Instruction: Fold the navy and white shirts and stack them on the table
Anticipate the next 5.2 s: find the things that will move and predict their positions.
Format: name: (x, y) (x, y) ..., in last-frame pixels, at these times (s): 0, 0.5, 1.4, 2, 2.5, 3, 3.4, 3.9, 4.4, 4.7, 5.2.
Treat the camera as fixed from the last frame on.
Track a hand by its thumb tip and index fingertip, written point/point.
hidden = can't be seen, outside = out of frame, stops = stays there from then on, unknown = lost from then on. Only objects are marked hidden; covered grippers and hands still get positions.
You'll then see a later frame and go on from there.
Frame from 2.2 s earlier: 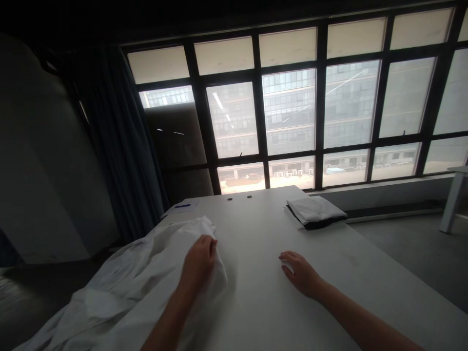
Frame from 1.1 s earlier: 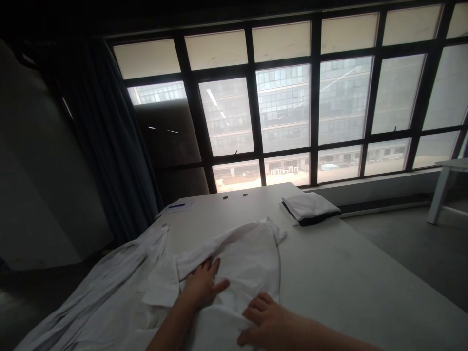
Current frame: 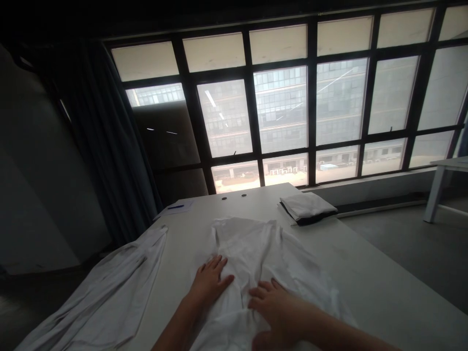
white long-sleeved shirt: (260, 283) (250, 272) (225, 266) (228, 263) (226, 266) (226, 266) (243, 277) (245, 281) (256, 294) (260, 299) (263, 298)
left hand: (231, 276)/(227, 258) (223, 281)/(213, 288) (213, 261)/(208, 257) (230, 263)/(226, 277) (238, 302)/(238, 274) (245, 288)/(246, 286) (246, 305)/(250, 308) (242, 298)/(238, 265) outside/(263, 346) (245, 290)/(247, 274) (226, 262)/(221, 250)
right hand: outside/(247, 311) (291, 250)/(287, 250) (285, 270)/(278, 269) (284, 256)/(276, 252) (290, 236)/(288, 239) (287, 241)/(287, 239) (300, 238)/(302, 235) (270, 278)/(268, 258) (276, 294)/(278, 287) (268, 278)/(264, 260) (279, 282)/(279, 279)

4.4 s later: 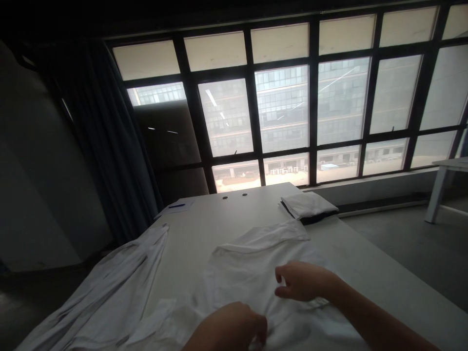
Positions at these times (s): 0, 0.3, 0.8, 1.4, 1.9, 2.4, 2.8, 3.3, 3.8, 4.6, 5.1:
white long-sleeved shirt: (257, 292) (261, 298) (264, 297) (267, 301) (276, 304) (279, 309) (277, 312) (263, 312) (255, 305) stops
left hand: outside/(264, 344) (247, 289)/(248, 273) (227, 261)/(222, 249) (226, 269)/(226, 269) (208, 294)/(215, 283) (236, 294)/(231, 295) (238, 294)/(234, 284) (215, 296)/(218, 290) (211, 274)/(208, 280) (198, 280)/(188, 289) (186, 262)/(183, 272)
right hand: (277, 293)/(279, 286) (269, 277)/(264, 259) (280, 281)/(280, 278) (297, 236)/(297, 240) (323, 208)/(326, 211) (306, 224)/(309, 222) (293, 251)/(297, 250) (279, 262)/(272, 248) (240, 242)/(237, 233) (255, 266)/(257, 250) (257, 258)/(259, 244)

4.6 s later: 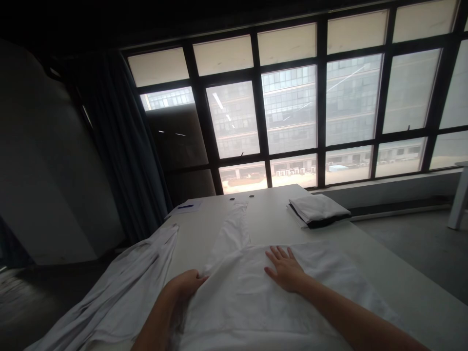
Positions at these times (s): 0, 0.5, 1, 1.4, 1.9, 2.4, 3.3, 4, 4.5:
white long-sleeved shirt: (267, 310) (264, 309) (267, 304) (269, 304) (273, 302) (273, 301) (273, 304) (256, 275) (257, 272)
left hand: (209, 280)/(199, 288) (197, 262)/(194, 271) (216, 258)/(216, 254) (242, 277)/(237, 259) (240, 276)/(232, 258) (230, 273)/(228, 258) (228, 298)/(225, 281) (218, 273)/(214, 258) (230, 280)/(230, 270)
right hand: (265, 269)/(266, 253) (267, 260)/(268, 246) (264, 251)/(264, 241) (276, 260)/(274, 246) (328, 251)/(324, 238) (240, 277)/(241, 260) (324, 271)/(320, 261) (281, 255)/(282, 242) (283, 248)/(283, 239)

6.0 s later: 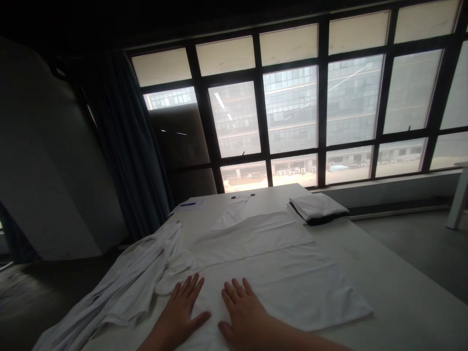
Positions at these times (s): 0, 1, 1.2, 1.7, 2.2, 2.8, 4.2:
white long-sleeved shirt: (260, 271) (260, 281) (262, 282) (262, 282) (267, 299) (267, 293) (271, 303)
left hand: (206, 314)/(204, 279) (209, 345)/(215, 299) (260, 301)/(258, 271) (214, 293)/(215, 272) (217, 299)/(221, 294) (235, 265)/(229, 251) (208, 275)/(207, 267)
right hand: (220, 328)/(222, 291) (330, 322)/(323, 291) (271, 296)/(264, 270) (313, 272)/(309, 253) (317, 284)/(315, 281) (287, 253)/(290, 239) (322, 244)/(324, 235)

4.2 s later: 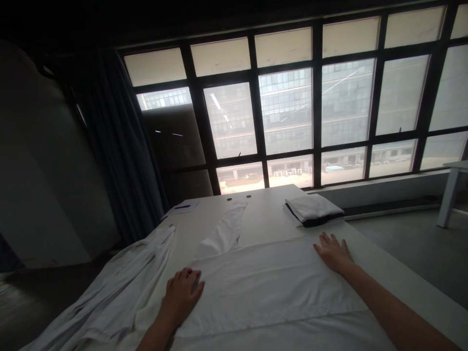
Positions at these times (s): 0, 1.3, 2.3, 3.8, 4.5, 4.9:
white long-sleeved shirt: (267, 310) (282, 289) (274, 289) (275, 279) (278, 282) (280, 281)
left hand: (201, 282)/(200, 273) (244, 272)/(238, 256) (201, 272)/(198, 277) (235, 282)/(238, 276) (239, 282)/(239, 272) (235, 334)/(246, 289)
right hand: (318, 246)/(320, 236) (322, 262)/(321, 246) (309, 273)/(308, 254) (284, 269)/(283, 253) outside (265, 290)/(263, 287)

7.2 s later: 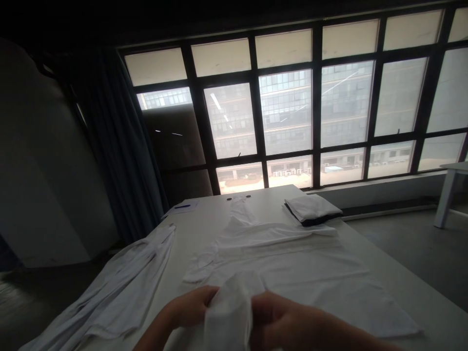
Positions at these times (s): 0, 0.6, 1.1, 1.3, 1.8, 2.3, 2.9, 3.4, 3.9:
white long-sleeved shirt: (276, 278) (263, 284) (263, 284) (260, 294) (264, 294) (264, 291) (261, 289) (254, 288) (249, 279)
left hand: (223, 322)/(229, 311) (211, 317)/(211, 303) unknown
right hand: (253, 328)/(241, 318) (286, 244)/(284, 238) (290, 258)/(287, 242) (289, 268)/(289, 254) (287, 250)/(288, 243) (293, 242)/(293, 235) (275, 259)/(276, 243) (263, 253)/(264, 239) (257, 243)/(259, 232)

